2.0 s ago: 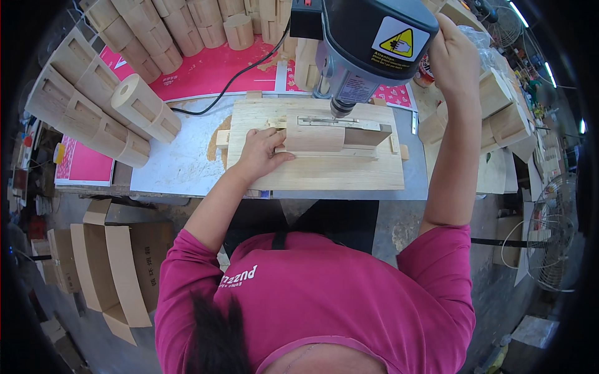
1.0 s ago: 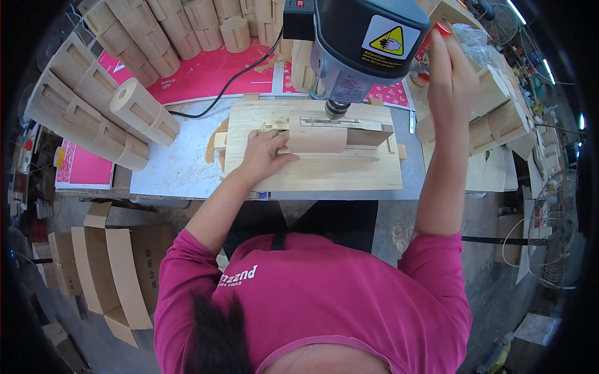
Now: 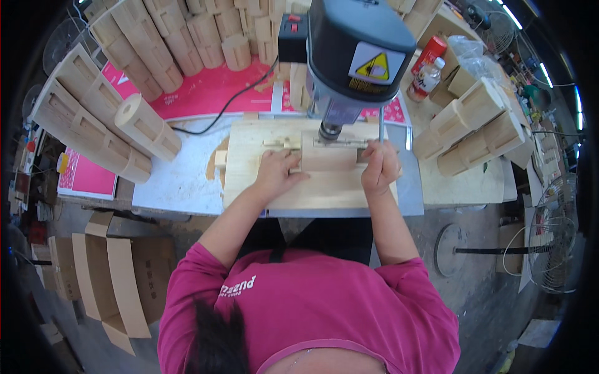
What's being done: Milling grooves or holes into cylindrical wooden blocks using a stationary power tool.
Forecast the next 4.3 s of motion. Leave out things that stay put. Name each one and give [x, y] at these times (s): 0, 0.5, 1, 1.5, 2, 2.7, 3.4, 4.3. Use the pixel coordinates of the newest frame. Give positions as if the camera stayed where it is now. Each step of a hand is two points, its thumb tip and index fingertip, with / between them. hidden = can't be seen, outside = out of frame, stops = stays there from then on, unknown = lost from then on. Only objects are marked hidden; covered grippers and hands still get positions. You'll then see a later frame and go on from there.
grooved wooden cylinder block: [328, 155] [327, 157] [325, 158] [190, 176] [106, 96] [117, 97] stops
grooved wooden cylinder block: [237, 53] [237, 53] [237, 53] [237, 53] [237, 53] [237, 53] [237, 53] [202, 97]
wooden jig with metal guide plate: [360, 157] [366, 159] [361, 165] [334, 223] [332, 219] [332, 222] [336, 217] [335, 218]
drill press feed lever with red knob: [381, 126] [409, 49] [413, 53] stops
left hand: [305, 178]/[303, 156] [306, 179]/[303, 159] [306, 181]/[299, 159] [165, 166]/[174, 160] [111, 79]/[103, 78] [122, 79]/[113, 83] [229, 61]/[214, 46] [194, 93]/[190, 79]
right hand: [377, 147]/[369, 142] [411, 37]/[410, 54] [370, 160]/[370, 149] [356, 202]/[356, 199] [351, 201]/[352, 199] [350, 205]/[351, 204] [353, 201]/[353, 199] [349, 206]/[348, 202]

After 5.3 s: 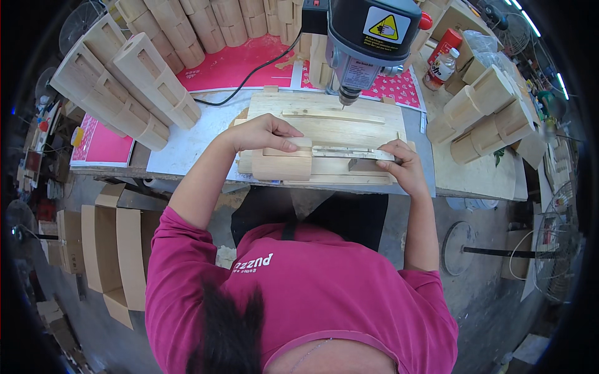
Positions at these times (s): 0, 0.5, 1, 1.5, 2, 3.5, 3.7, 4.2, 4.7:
grooved wooden cylinder block: [282, 161] [284, 165] [283, 156] [304, 161] [337, 141] [322, 128] [323, 128] [343, 126] [343, 129]
wooden jig with metal guide plate: [351, 165] [353, 170] [353, 162] [353, 166] [372, 152] [358, 134] [361, 133] [379, 132] [372, 135]
drill press feed lever with red knob: [418, 30] [418, 30] [418, 30] [418, 30] [418, 30] [395, 98] [401, 95] [419, 27] [397, 93]
left hand: [294, 151]/[301, 138] [300, 144]/[306, 137] [270, 98]/[279, 103] [293, 127]/[300, 124] [317, 168]/[305, 137] [303, 152]/[304, 130] [304, 152]/[304, 130] [322, 151]/[322, 126] [322, 151]/[321, 126]
right hand: [378, 164]/[378, 153] [376, 169]/[377, 157] [378, 165]/[377, 152] [375, 165]/[375, 151] [384, 149]/[387, 135] [385, 122]/[384, 117] [394, 116]/[394, 116] [422, 9]/[420, 21] [386, 120]/[385, 113]

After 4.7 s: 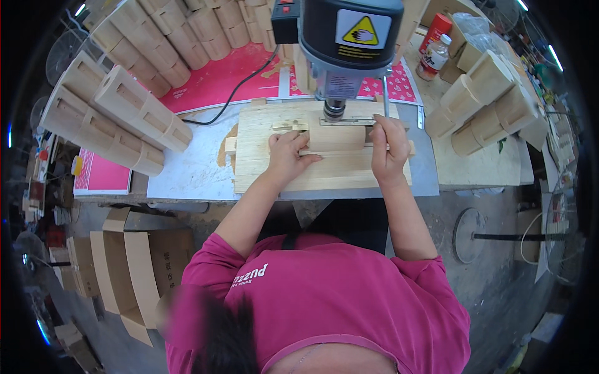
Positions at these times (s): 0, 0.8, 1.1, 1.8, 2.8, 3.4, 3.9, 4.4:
grooved wooden cylinder block: [337, 135] [342, 131] [328, 153] [253, 186] [331, 139] [317, 134] stops
wooden jig with metal guide plate: [368, 138] [380, 136] [367, 159] [346, 188] [368, 144] [357, 136] stops
drill press feed lever with red knob: [386, 100] [414, 31] [410, 26] [410, 26] [410, 26] [410, 26] [397, 84] [389, 96]
left hand: [318, 160]/[314, 135] [327, 157]/[320, 138] [307, 177]/[292, 165] [225, 171]/[231, 187] [310, 166]/[301, 135] [297, 159]/[294, 131] stops
right hand: [379, 126]/[377, 118] [412, 38]/[402, 41] [387, 154]/[387, 141] [395, 184]/[394, 171] [380, 142]/[384, 128] [423, 38]/[426, 25] [415, 80]/[414, 89] [393, 116]/[389, 112]

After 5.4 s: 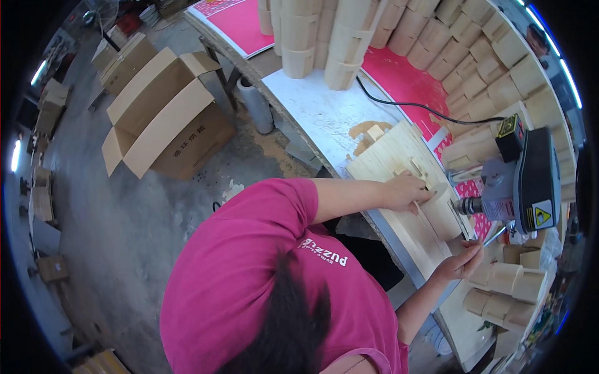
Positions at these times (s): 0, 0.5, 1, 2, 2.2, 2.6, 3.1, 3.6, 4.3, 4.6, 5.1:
grooved wooden cylinder block: [443, 212] [441, 211] [438, 210] [381, 185] [394, 205] [418, 217] [429, 195] [425, 197] [426, 196] [432, 205] [435, 211]
wooden jig with metal guide plate: [458, 241] [455, 239] [452, 239] [419, 250] [417, 250] [431, 249] [444, 225] [443, 228] [443, 227] [448, 234] [451, 238]
drill press feed lever with red knob: [494, 236] [544, 221] [546, 218] [546, 218] [546, 218] [546, 218] [546, 218] [546, 216] [493, 234] [537, 225] [512, 237]
left hand: [413, 215]/[428, 197] [411, 208]/[427, 192] [414, 212]/[423, 197] [384, 155]/[371, 163] [393, 174]/[382, 182] [386, 216]/[408, 195] [398, 196]/[414, 179] [396, 196]/[410, 181] [396, 196]/[410, 180] [403, 202]/[416, 188] [408, 208]/[420, 194]
right hand: [478, 248]/[480, 237] [553, 211]/[552, 206] [460, 242]/[469, 235] [439, 276]/[449, 268] [434, 272]/[443, 263] [437, 256]/[446, 250] [450, 231]/[461, 225] [553, 206]/[548, 201] [476, 243]/[476, 239] [547, 213]/[539, 222] [514, 248]/[507, 248]

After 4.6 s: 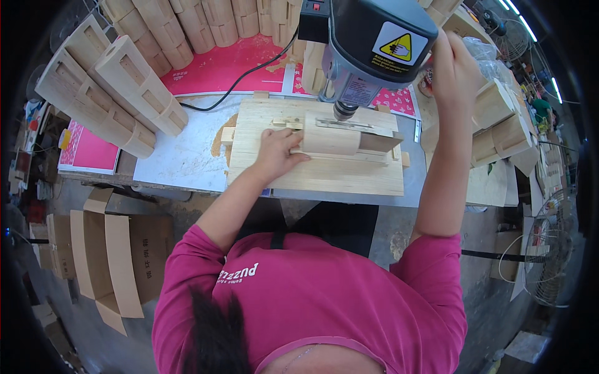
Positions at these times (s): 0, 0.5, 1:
drill press feed lever with red knob: [429, 60] [409, 99] [399, 110]
right hand: [433, 37]/[434, 53] [427, 103]/[422, 109] [400, 131]/[394, 126]

